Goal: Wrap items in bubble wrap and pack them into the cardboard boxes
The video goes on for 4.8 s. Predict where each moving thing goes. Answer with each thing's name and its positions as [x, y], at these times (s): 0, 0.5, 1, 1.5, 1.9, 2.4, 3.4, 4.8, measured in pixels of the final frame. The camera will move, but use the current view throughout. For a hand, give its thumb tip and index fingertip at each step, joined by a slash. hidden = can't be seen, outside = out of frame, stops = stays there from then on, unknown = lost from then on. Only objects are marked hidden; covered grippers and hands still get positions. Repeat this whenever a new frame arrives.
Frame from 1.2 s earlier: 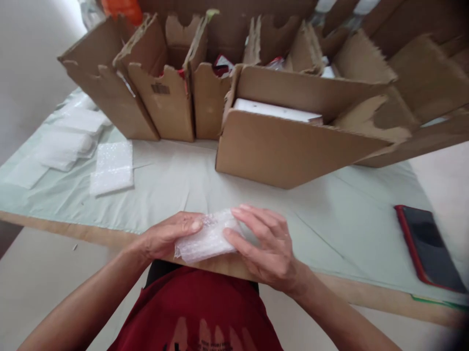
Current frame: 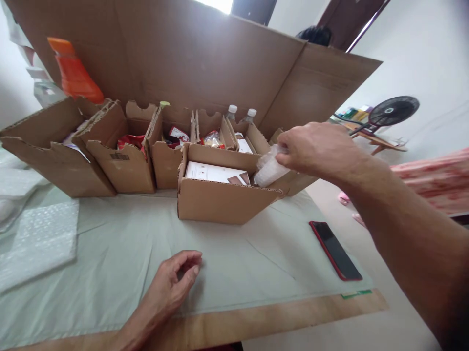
bubble wrap piece: [270, 168] [253, 181] [256, 184] [251, 241] [255, 229] [259, 216] hidden hidden
cardboard box with white carton: [224, 187] [224, 187] [224, 187] [197, 239] [264, 217] [220, 223] [311, 230] [285, 169]
left hand: [200, 265]/[202, 259] [200, 270]/[207, 264] [176, 215]/[163, 188] [158, 279]/[149, 252] [201, 268]/[192, 245] [188, 272]/[174, 245] [261, 251]/[259, 218] [262, 255]/[270, 239]
right hand: [282, 156]/[284, 161] [260, 178]/[253, 181] [266, 212]/[267, 201] [246, 264]/[244, 253] [281, 254]/[282, 250] [253, 239]/[252, 228] [308, 277]/[313, 266] [278, 202]/[273, 199]

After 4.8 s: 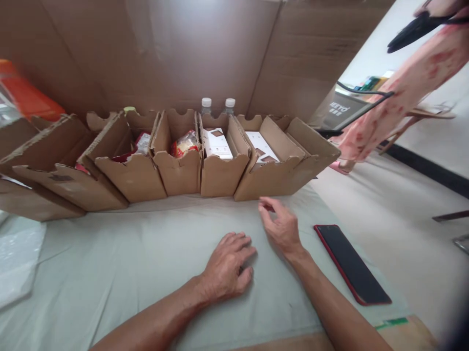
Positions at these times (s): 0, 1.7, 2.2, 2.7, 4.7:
cardboard box with white carton: [222, 158] hidden [219, 182] stops
bubble wrap sheet: [18, 261] [18, 261] [26, 255] [61, 274] outside
left hand: [245, 271]/[256, 250] [152, 259]/[157, 233] outside [37, 309]/[37, 313] outside

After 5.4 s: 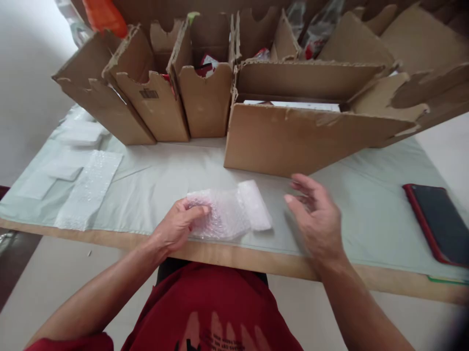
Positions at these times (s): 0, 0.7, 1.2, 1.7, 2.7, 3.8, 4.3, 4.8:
long bubble wrap strip: [229, 212] [236, 206] [228, 218] [205, 207] [199, 183] [203, 198] [205, 209] [214, 204]
left hand: [216, 208]/[214, 205] [196, 204]/[192, 203] [173, 173]/[180, 170] [188, 180]/[203, 166] [187, 217]/[186, 194] [189, 217]/[193, 207] [194, 222]/[195, 206] [188, 219]/[187, 204]
right hand: [279, 198]/[289, 176] [296, 197]/[300, 184] [273, 236]/[278, 211] [221, 275]/[211, 256] [218, 223]/[208, 219] [221, 221]/[214, 212] [221, 226]/[215, 214] [225, 216]/[221, 207]

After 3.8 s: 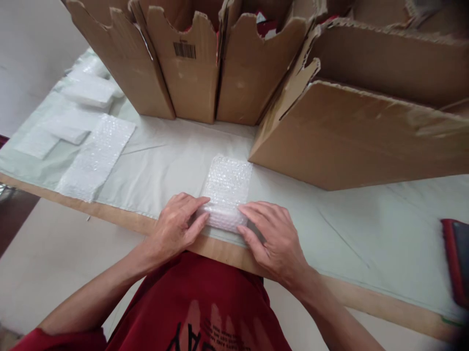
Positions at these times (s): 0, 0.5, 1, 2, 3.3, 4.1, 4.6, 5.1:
cardboard box with white carton: [366, 112] [366, 112] [366, 112] [366, 112] [366, 112] [268, 175] [308, 192] [456, 205]
long bubble wrap strip: [226, 195] [226, 208] [237, 204] outside outside [407, 210] [430, 239] outside
left hand: [206, 212]/[211, 202] [210, 219]/[215, 202] [209, 218]/[206, 198] [252, 201]/[256, 198] [249, 207]/[258, 206] [211, 204]/[199, 177] [235, 212]/[227, 177] [318, 176]/[317, 136]
right hand: [242, 225]/[237, 213] [242, 230]/[238, 216] [248, 220]/[245, 209] outside outside [346, 231]/[408, 184] [380, 260]/outside [395, 282]/[446, 272]

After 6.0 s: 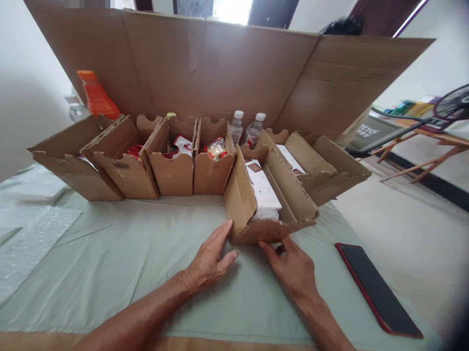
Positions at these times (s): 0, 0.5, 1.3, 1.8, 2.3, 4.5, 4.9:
cardboard box with white carton: [264, 195] [253, 171] [245, 142] stops
cardboard box with red snack bag: [213, 159] [213, 159] [213, 159] [221, 214] [272, 269] [221, 188] [221, 188]
bubble wrap sheet: [33, 249] [33, 249] [33, 249] [33, 249] [33, 249] [33, 249] [19, 260]
left hand: [232, 254]/[231, 222] [228, 263]/[239, 241] [231, 264]/[240, 255] [161, 275]/[168, 257] [198, 302]/[201, 260] [60, 272]/[70, 251] outside
right hand: [261, 236]/[269, 241] [244, 221]/[243, 207] [222, 185]/[224, 162] [245, 268]/[235, 260] [296, 339]/[300, 316] unknown

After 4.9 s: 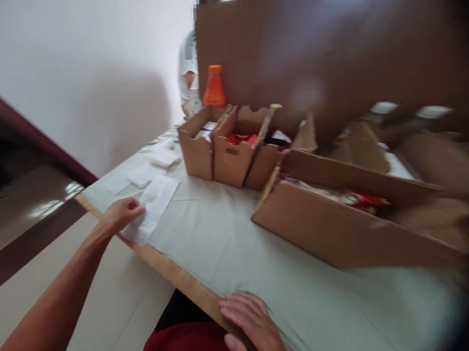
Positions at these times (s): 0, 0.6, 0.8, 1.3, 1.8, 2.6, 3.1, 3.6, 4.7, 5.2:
cardboard box with red snack bag: [352, 214] [352, 214] [352, 214] [352, 214] [352, 214] [352, 214] [352, 214] [352, 214] [352, 214] [340, 221]
bubble wrap sheet: [152, 207] [232, 305] [238, 295] [226, 264] [228, 250] [227, 250] [227, 253] [227, 264] outside hidden
left hand: [146, 209]/[139, 213] [213, 314]/[208, 286] [209, 338]/[208, 267] [205, 296]/[210, 277] [203, 286]/[209, 250] [209, 284]/[216, 266] [211, 263]/[215, 251] [214, 264]/[219, 253] [280, 289]/[302, 249] [306, 225]/[318, 230]
right hand: [228, 340]/[218, 317] [257, 321]/[244, 281] [253, 297]/[250, 277] [255, 308]/[254, 269] [238, 284]/[234, 267] [237, 283]/[225, 276] [239, 289]/[230, 278] [239, 290]/[234, 273] [343, 349]/[345, 345] unknown

